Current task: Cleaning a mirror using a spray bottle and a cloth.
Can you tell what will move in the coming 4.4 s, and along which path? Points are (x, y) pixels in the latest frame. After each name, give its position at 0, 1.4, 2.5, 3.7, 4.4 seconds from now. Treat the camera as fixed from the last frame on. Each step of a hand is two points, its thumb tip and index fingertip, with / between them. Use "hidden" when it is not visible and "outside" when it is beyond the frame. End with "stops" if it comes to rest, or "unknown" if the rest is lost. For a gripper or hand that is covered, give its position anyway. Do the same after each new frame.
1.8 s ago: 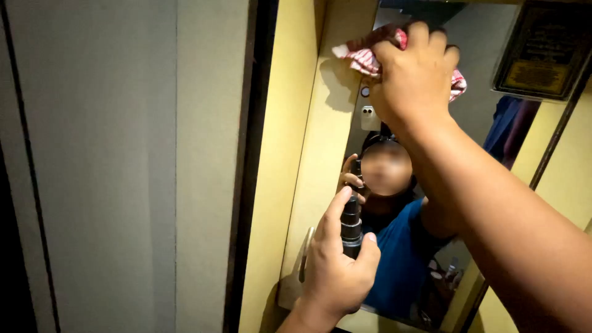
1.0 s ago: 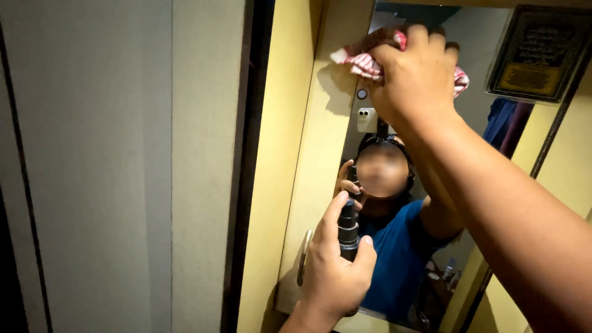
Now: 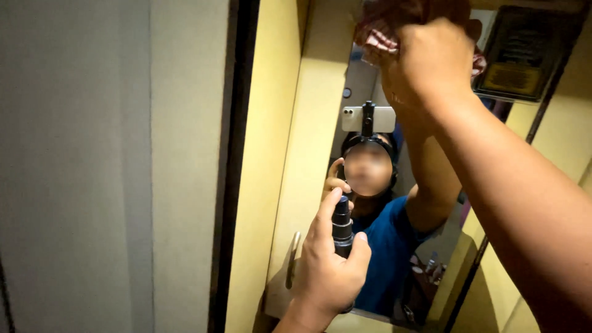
red and white checked cloth: (412, 32) (437, 46) (437, 38) (436, 36) (426, 35)
left hand: (361, 234)/(336, 188) (353, 241)/(331, 196) (354, 242)/(332, 198) (355, 244)/(335, 201) (359, 249)/(337, 205)
right hand: (383, 56)/(404, 46) (423, 76)/(425, 44) (422, 69)/(428, 48) (419, 64)/(424, 45) (417, 63)/(415, 47)

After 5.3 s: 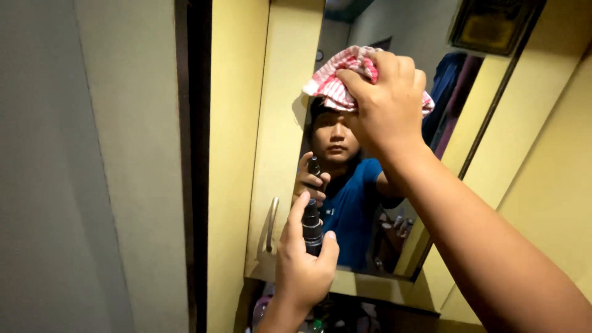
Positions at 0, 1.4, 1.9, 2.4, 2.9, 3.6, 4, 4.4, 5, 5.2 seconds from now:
red and white checked cloth: (356, 79) (358, 60) (358, 115) (418, 235) (418, 214) (439, 130) (440, 126) (435, 124) (357, 96) (341, 118)
black spray bottle: (313, 242) (319, 254) (329, 263) (343, 245) (349, 159) (349, 146) (369, 144) (353, 148) (300, 210) (296, 213)
left hand: (329, 233)/(304, 193) (334, 248)/(312, 210) (345, 257)/(321, 216) (358, 239)/(337, 198) (355, 159)/(352, 110) (352, 147)/(354, 97) (372, 145)/(376, 100) (363, 146)/(351, 97) (316, 198)/(292, 161) (314, 203)/(290, 166)
right hand: (345, 108)/(340, 73) (350, 82)/(348, 53) (359, 141)/(351, 113) (408, 256)/(420, 233) (405, 228)/(417, 207) (427, 148)/(437, 126) (423, 139)/(433, 124) (416, 139)/(427, 120) (350, 124)/(348, 95) (328, 141)/(328, 113)

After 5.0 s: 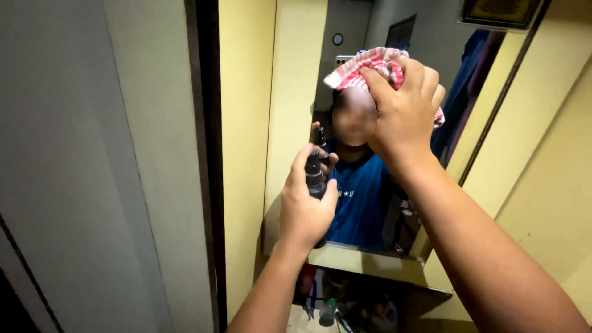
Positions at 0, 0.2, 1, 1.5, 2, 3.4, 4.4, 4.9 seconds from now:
red and white checked cloth: (377, 76) (361, 100) (358, 85) (370, 76) (372, 71) (456, 116) (361, 322) (324, 319)
black spray bottle: (316, 192) (312, 195) (319, 199) (316, 201) (318, 202) (352, 220) (321, 323) outside
left hand: (333, 181)/(309, 144) (331, 186)/(307, 149) (336, 190)/(314, 155) (334, 192)/(312, 157) (335, 194)/(313, 158) (375, 216)/(347, 173) unknown
right hand: (370, 106)/(368, 75) (346, 123)/(347, 94) (348, 110)/(342, 87) (361, 108)/(354, 81) (361, 99)/(356, 74) (435, 135)/(452, 116) outside outside

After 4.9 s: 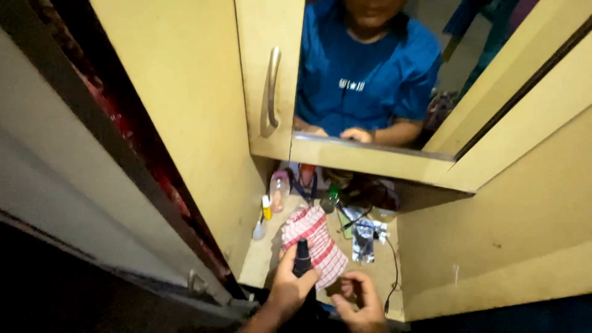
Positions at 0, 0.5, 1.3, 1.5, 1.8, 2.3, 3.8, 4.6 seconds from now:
red and white checked cloth: (314, 240) (314, 240) (315, 252) (315, 250) (323, 217) (356, 114) hidden hidden
black spray bottle: (302, 270) (322, 295) (337, 298) (349, 285) (378, 273) (504, 218) outside hidden
left hand: (318, 273)/(311, 247) (315, 274)/(317, 258) (319, 272)/(317, 251) (314, 267)/(310, 242) (327, 242)/(318, 207) (373, 154)/(333, 94) unknown
right hand: (335, 300)/(345, 276) (311, 320)/(331, 274) (328, 307)/(344, 277) (338, 300)/(355, 264) (375, 274)/(411, 220) (481, 192)/outside unknown

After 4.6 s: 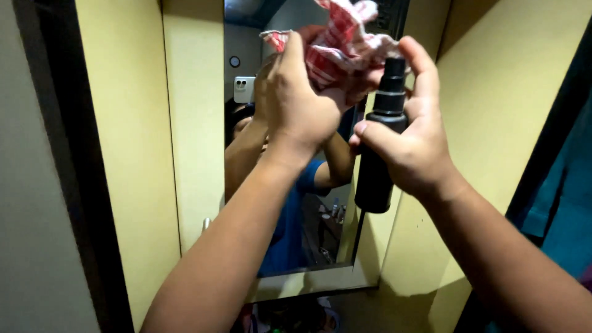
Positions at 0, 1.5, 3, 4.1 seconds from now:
red and white checked cloth: (344, 46) (345, 108) (339, 95) (339, 99)
black spray bottle: (382, 139) (415, 189) (416, 130) (410, 132)
left hand: (343, 76)/(319, 30) (372, 140)/(373, 104) (365, 109)/(368, 100) (373, 116)/(370, 109)
right hand: (364, 128)/(407, 40) (393, 171)/(424, 116) (394, 117)/(414, 59) (385, 119)/(405, 61)

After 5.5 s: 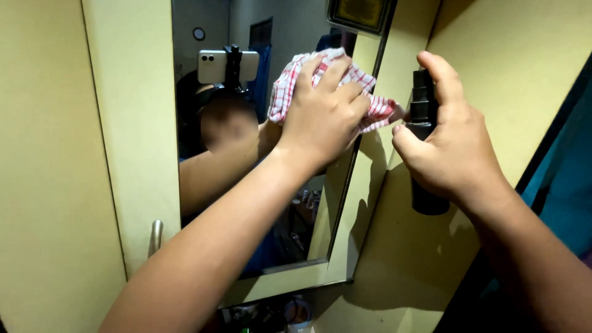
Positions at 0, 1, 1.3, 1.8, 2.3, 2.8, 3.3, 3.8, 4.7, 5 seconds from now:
red and white checked cloth: (326, 88) (321, 109) (321, 93) (316, 132) (321, 116) (323, 104) (312, 151) (309, 181) (314, 159) (316, 157)
black spray bottle: (426, 143) (423, 170) (421, 169) (418, 194) (419, 188) (420, 185) (411, 212) (402, 240) (408, 227) (407, 227)
left hand: (360, 110)/(359, 103) (351, 127)/(353, 120) (350, 119)/(353, 104) (347, 154)/(348, 141) (348, 134)/(352, 124) (354, 129)/(355, 115) (339, 169)/(341, 162) (339, 203)/(341, 189) (341, 182)/(344, 171) (347, 178)/(348, 168)
right hand: (398, 126)/(426, 55) (397, 157)/(414, 86) (394, 153)/(412, 82) (391, 180)/(404, 116) (390, 174)/(404, 108) (393, 171)/(408, 104) (384, 199)/(393, 137) (376, 230)/(380, 170) (383, 213)/(387, 156) (382, 217)/(387, 157)

